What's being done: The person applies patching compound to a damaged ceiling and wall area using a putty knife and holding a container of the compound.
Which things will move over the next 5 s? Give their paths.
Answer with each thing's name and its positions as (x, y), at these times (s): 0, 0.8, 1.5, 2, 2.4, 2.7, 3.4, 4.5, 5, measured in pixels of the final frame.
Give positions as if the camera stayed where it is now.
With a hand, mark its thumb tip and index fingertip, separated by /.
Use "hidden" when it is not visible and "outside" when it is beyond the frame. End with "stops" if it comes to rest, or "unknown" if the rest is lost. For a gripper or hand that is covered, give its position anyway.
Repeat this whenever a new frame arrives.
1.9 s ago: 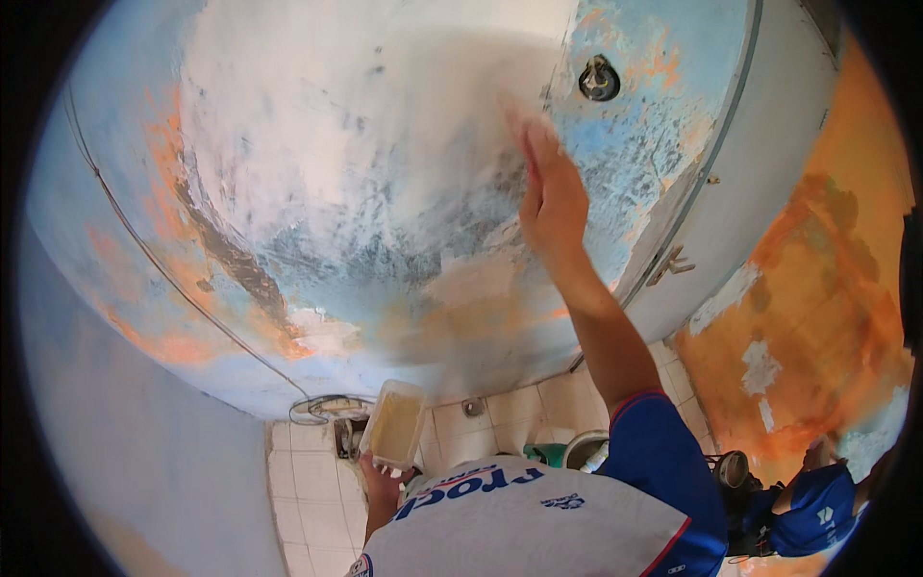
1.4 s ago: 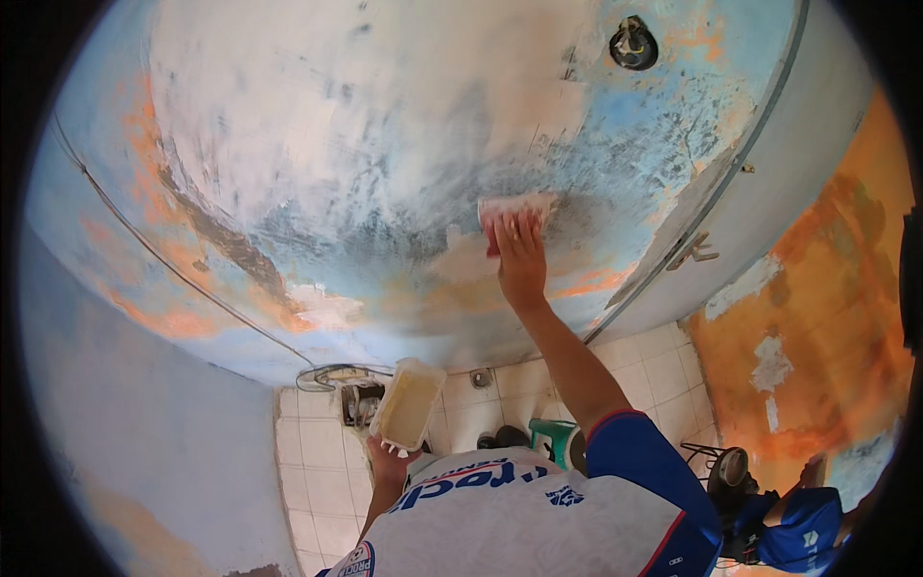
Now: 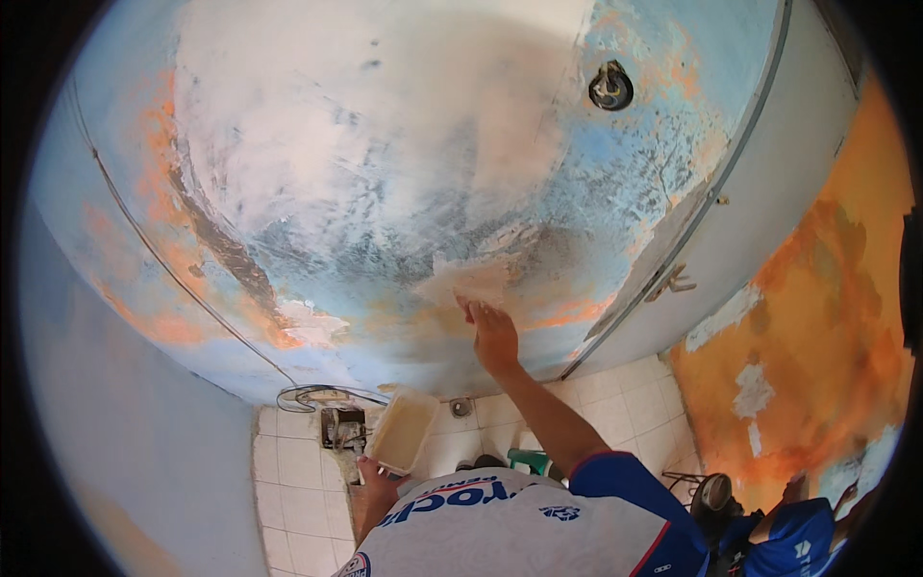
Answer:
rectangular plastic container of compound: (402, 431) (407, 439) (397, 444) (369, 417) (367, 412) (359, 414) (360, 418) (359, 424) (350, 424)
red putty scraper: (480, 299) (472, 282) (464, 294) (535, 45) (502, 212) outside outside (471, 259) (550, 67)
left hand: (370, 458)/(368, 452) (378, 466)/(376, 460) (358, 466)/(370, 461) (332, 437)/(338, 433) (334, 428)/(334, 425) (323, 429)/(327, 424) (323, 433)/(325, 429) (331, 447)/(330, 436) (319, 440)/(321, 434)
right hand: (479, 325)/(469, 305) (486, 295)/(477, 275) (471, 323)/(468, 291) (540, 75)/(534, 45) (514, 243)/(508, 226) outside outside (477, 277)/(461, 255) (555, 114)/(542, 78)

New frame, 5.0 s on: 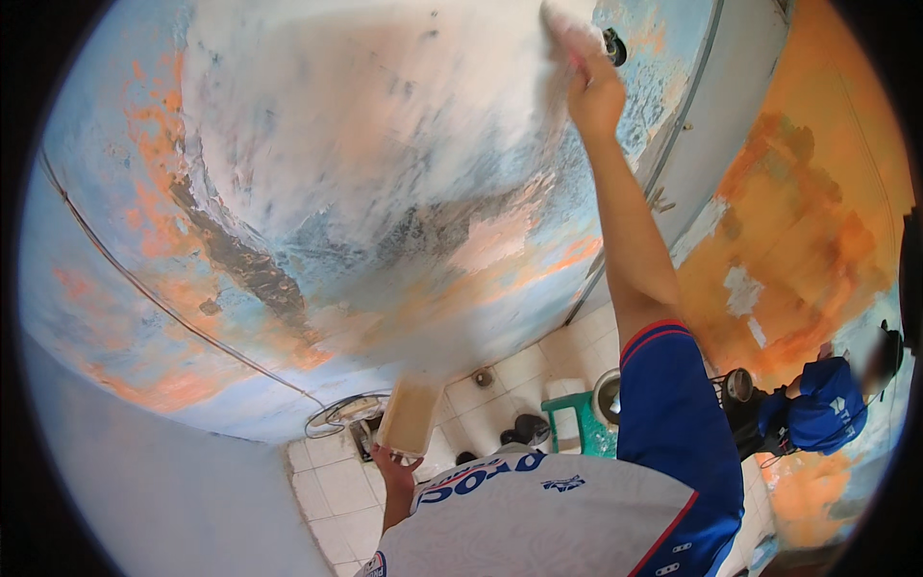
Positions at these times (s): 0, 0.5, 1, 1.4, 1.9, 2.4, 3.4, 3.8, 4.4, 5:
rectangular plastic container of compound: (408, 418) (400, 432) (423, 415) (436, 408) (452, 411) (451, 402) (417, 402) (406, 408) (412, 398) (404, 404)
red putty scraper: (571, 38) (545, 163) (507, 291) (559, 108) (544, 214) (494, 251) (536, 205) outside (539, 189) (481, 283)
left hand: (385, 445)/(381, 440) (376, 458)/(372, 458) (393, 447)/(395, 443) (411, 440)/(406, 439) (432, 447)/(431, 443) (432, 438)/(436, 432) (391, 430)/(384, 427) (379, 430)/(377, 427) (384, 421)/(378, 419) (375, 425)/(370, 424)
right hand: (578, 74)/(568, 47) (563, 195)/(554, 170) (520, 303)/(503, 288) (557, 141)/(554, 110) (553, 233)/(548, 217) (496, 279)/(480, 265) (545, 228)/(537, 210) outside (552, 212)/(543, 193) (489, 299)/(475, 284)

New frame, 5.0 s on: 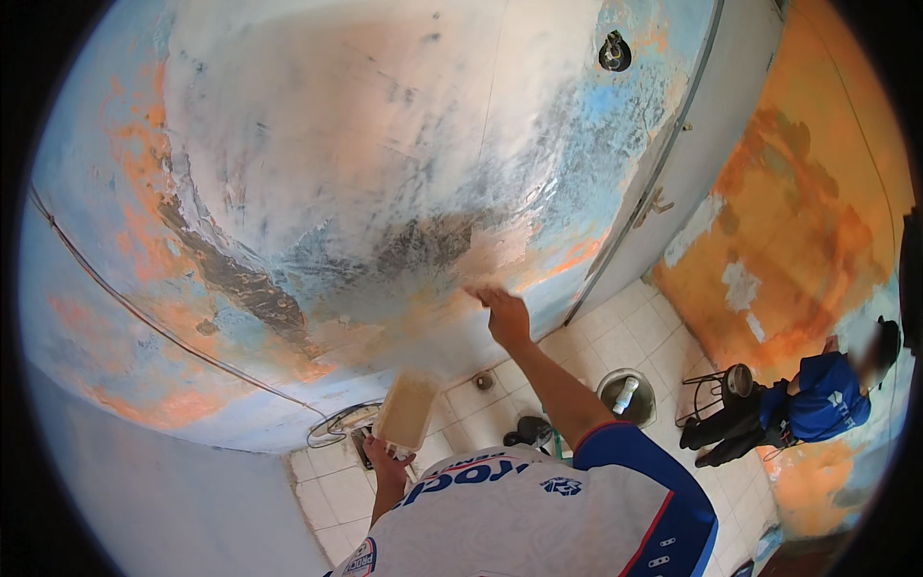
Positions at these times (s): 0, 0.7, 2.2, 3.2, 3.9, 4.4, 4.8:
rectangular plastic container of compound: (407, 413) (404, 419) (425, 412) (471, 403) (473, 408) stops
red putty scraper: (483, 290) (512, 92) (605, 67) (581, 52) (562, 113) (518, 172) (556, 125)
left hand: (379, 436)/(373, 434) (381, 444)/(378, 439) (396, 443)/(399, 438) (454, 435)/(445, 436) (464, 443)/(451, 442) stops
right hand: (491, 307)/(477, 291) (510, 119)/(493, 88) (608, 72)/(600, 55) (584, 77)/(590, 50) (571, 143)/(572, 115) (512, 198)/(507, 172) (565, 146)/(556, 124)

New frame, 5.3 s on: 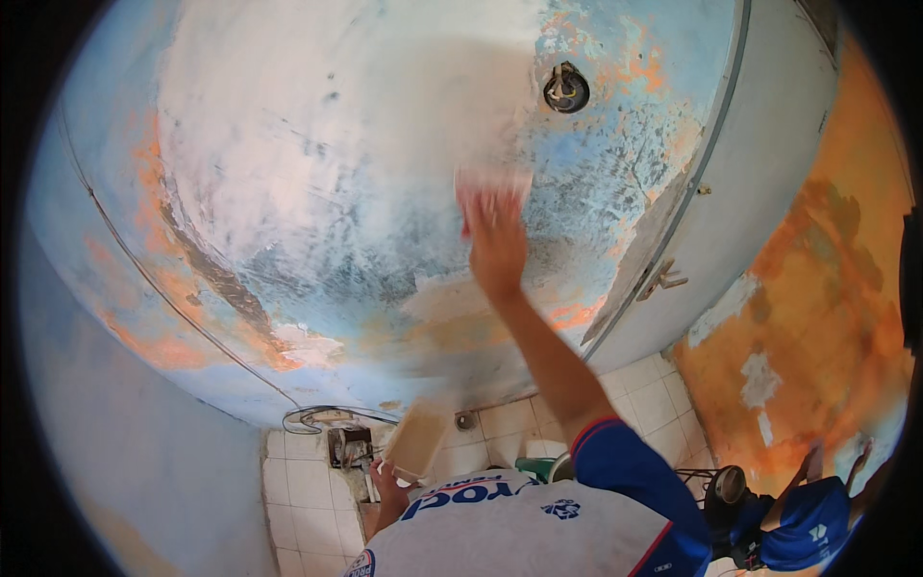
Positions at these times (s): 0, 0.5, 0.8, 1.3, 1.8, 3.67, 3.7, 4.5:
rectangular plastic container of compound: (418, 440) (414, 435) (407, 445) (400, 448) (406, 451) (334, 428) (334, 428) (332, 438)
red putty scraper: (492, 189) (455, 167) outside (437, 337) (397, 243) hidden hidden (379, 213)
left hand: (388, 463)/(381, 460) (385, 460)/(379, 459) (384, 467)/(376, 464) (377, 477)/(371, 474) (380, 476)/(374, 474) (307, 445)/(308, 438) (306, 447)/(307, 439) (301, 449)/(304, 446)
right hand: (477, 227)/(478, 198) (474, 197)/(462, 170) outside (432, 350)/(426, 346) (394, 265)/(382, 241) outside outside (391, 243)/(376, 217)

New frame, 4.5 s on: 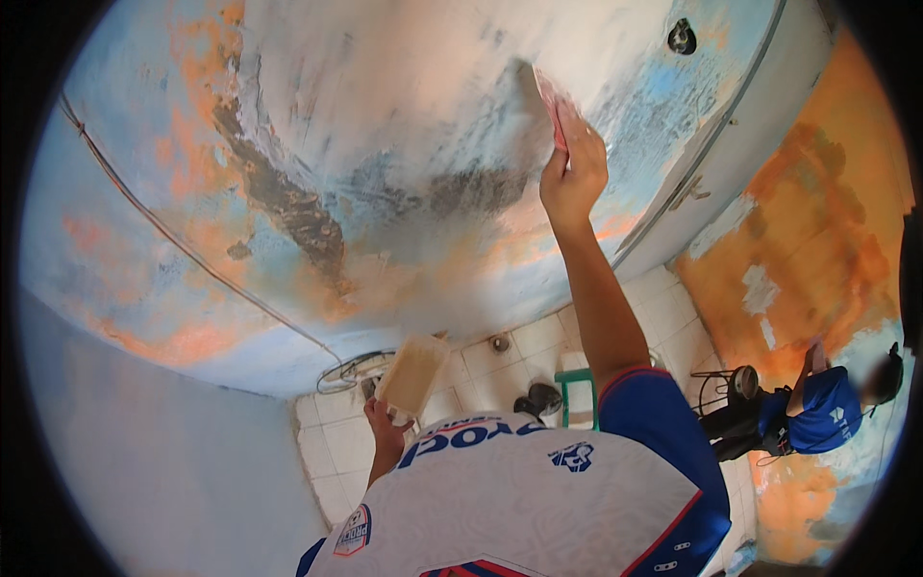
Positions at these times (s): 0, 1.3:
rectangular plastic container of compound: (412, 376) (520, 338)
red putty scraper: (554, 108) (570, 370)
left hand: (383, 399)/(379, 396) (485, 359)/(466, 357)
right hand: (561, 138)/(556, 110) (592, 381)/(576, 375)

